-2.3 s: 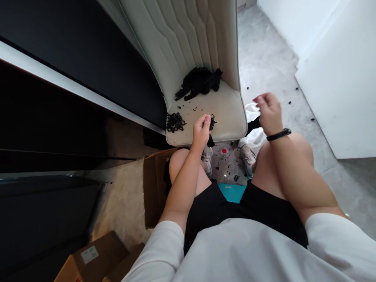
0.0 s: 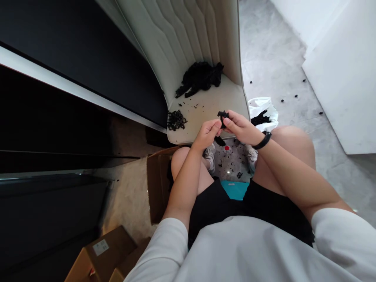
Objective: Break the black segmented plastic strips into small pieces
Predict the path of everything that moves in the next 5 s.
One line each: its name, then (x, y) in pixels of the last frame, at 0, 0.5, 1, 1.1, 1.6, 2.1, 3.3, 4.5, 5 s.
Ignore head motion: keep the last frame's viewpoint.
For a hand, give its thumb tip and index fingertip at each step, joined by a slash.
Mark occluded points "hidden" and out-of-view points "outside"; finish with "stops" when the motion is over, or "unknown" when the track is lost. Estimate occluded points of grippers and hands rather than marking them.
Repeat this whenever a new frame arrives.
black segmented plastic strip: (222, 124) (219, 134) (216, 126) (217, 126) (198, 132) (201, 127) (220, 118) (220, 124) (216, 130)
left hand: (221, 121)/(217, 134) (214, 125)/(213, 139) (221, 121)/(214, 132) (219, 120)/(211, 131) (191, 108)/(196, 120) (196, 107)/(205, 116) (225, 119)/(221, 124) (224, 127)/(220, 128) (229, 133)/(226, 133)
right hand: (223, 120)/(225, 125) (224, 130)/(223, 137) (221, 123)/(225, 127) (222, 124)/(226, 131) (245, 105)/(246, 105) (262, 96)/(255, 102) (221, 118)/(229, 119) (230, 113)/(230, 121) (217, 124)/(223, 131)

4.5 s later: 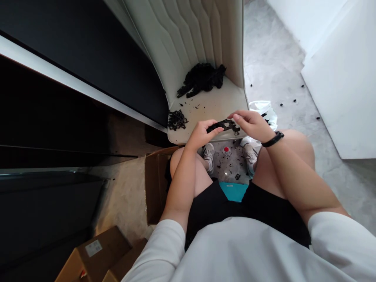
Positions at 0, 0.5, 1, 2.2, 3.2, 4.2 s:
black segmented plastic strip: (222, 125) (218, 131) (218, 131) (228, 127) (221, 130) (230, 138)
left hand: (226, 128)/(221, 129) (231, 134)/(227, 134) (230, 134)/(226, 134) (229, 123)/(217, 127) (223, 123)/(216, 135) (221, 126)/(221, 119)
right hand: (232, 114)/(232, 122) (220, 125)/(225, 132) (222, 123)/(230, 135) (228, 116)/(231, 130) (221, 122)/(225, 133) (221, 122)/(234, 133)

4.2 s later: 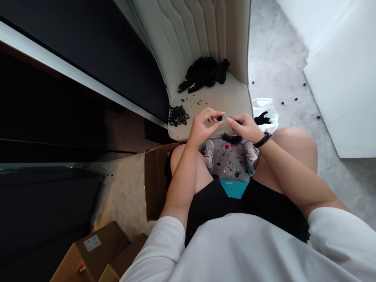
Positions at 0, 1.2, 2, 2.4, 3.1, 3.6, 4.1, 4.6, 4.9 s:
black segmented plastic strip: (234, 135) hidden (241, 118) (239, 121) (231, 125) (231, 126) (232, 127) (231, 127) (238, 120)
left hand: (225, 123)/(225, 115) (239, 132)/(241, 119) (238, 126)/(235, 121) (237, 127)/(235, 125) (238, 127)/(232, 132) (230, 121)/(227, 130) (233, 119)/(223, 132) (226, 119)/(222, 133) (214, 115)/(222, 130)

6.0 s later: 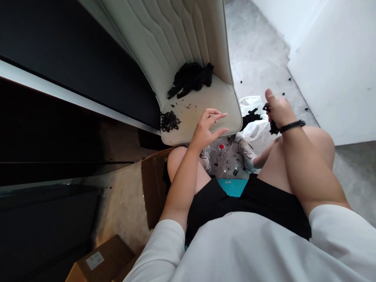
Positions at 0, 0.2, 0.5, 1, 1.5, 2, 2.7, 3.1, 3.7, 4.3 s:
black segmented plastic strip: (264, 116) (270, 115) (241, 129) (235, 123) (226, 128) (220, 128) (221, 128) (221, 121) (221, 128) (221, 128)
left hand: (228, 130)/(227, 114) (229, 130)/(228, 116) (239, 138)/(236, 122) (233, 131)/(233, 127) (233, 132)/(229, 131) (230, 132)/(225, 132) (222, 126)/(220, 130) (225, 123)/(215, 121) (223, 122)/(218, 135) (216, 125)/(216, 136)

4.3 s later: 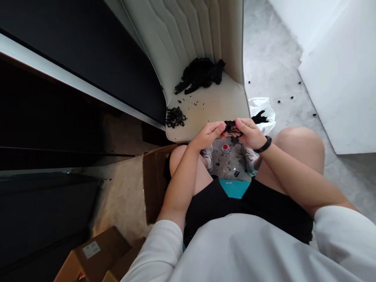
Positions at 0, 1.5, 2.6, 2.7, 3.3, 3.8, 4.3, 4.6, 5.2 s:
black segmented plastic strip: (231, 128) (280, 111) (231, 126) (232, 126) (230, 129) (232, 127) (229, 120) (227, 125) (234, 121)
left hand: (226, 125)/(224, 136) (239, 129)/(238, 119) (238, 130)/(235, 127) (236, 130)/(233, 129) (241, 134)/(234, 133) (234, 123)/(229, 135) (232, 119)/(218, 126) (233, 122)/(220, 132) (212, 115)/(217, 127)
right hand: (237, 118)/(236, 133) (263, 107)/(275, 117) (239, 122)/(240, 133) (236, 126)/(239, 134) (229, 124)/(241, 132) (232, 119)/(230, 129) (230, 115)/(233, 127) (228, 118)/(233, 129) (241, 110)/(240, 124)

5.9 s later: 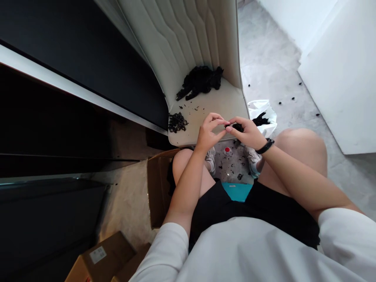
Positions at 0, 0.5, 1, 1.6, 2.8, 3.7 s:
black segmented plastic strip: (237, 128) (286, 102) (237, 130) (229, 124) (225, 127) (228, 127)
left hand: (233, 130)/(230, 124) (233, 127)/(226, 113) (244, 137)/(240, 134) (231, 126)/(232, 127) (228, 123)/(224, 137) (227, 115)/(221, 131)
right hand: (225, 128)/(226, 127) (271, 98)/(274, 99) (239, 119)/(232, 124) (235, 118)/(236, 121) (227, 117)/(234, 132) (226, 113)/(232, 128)

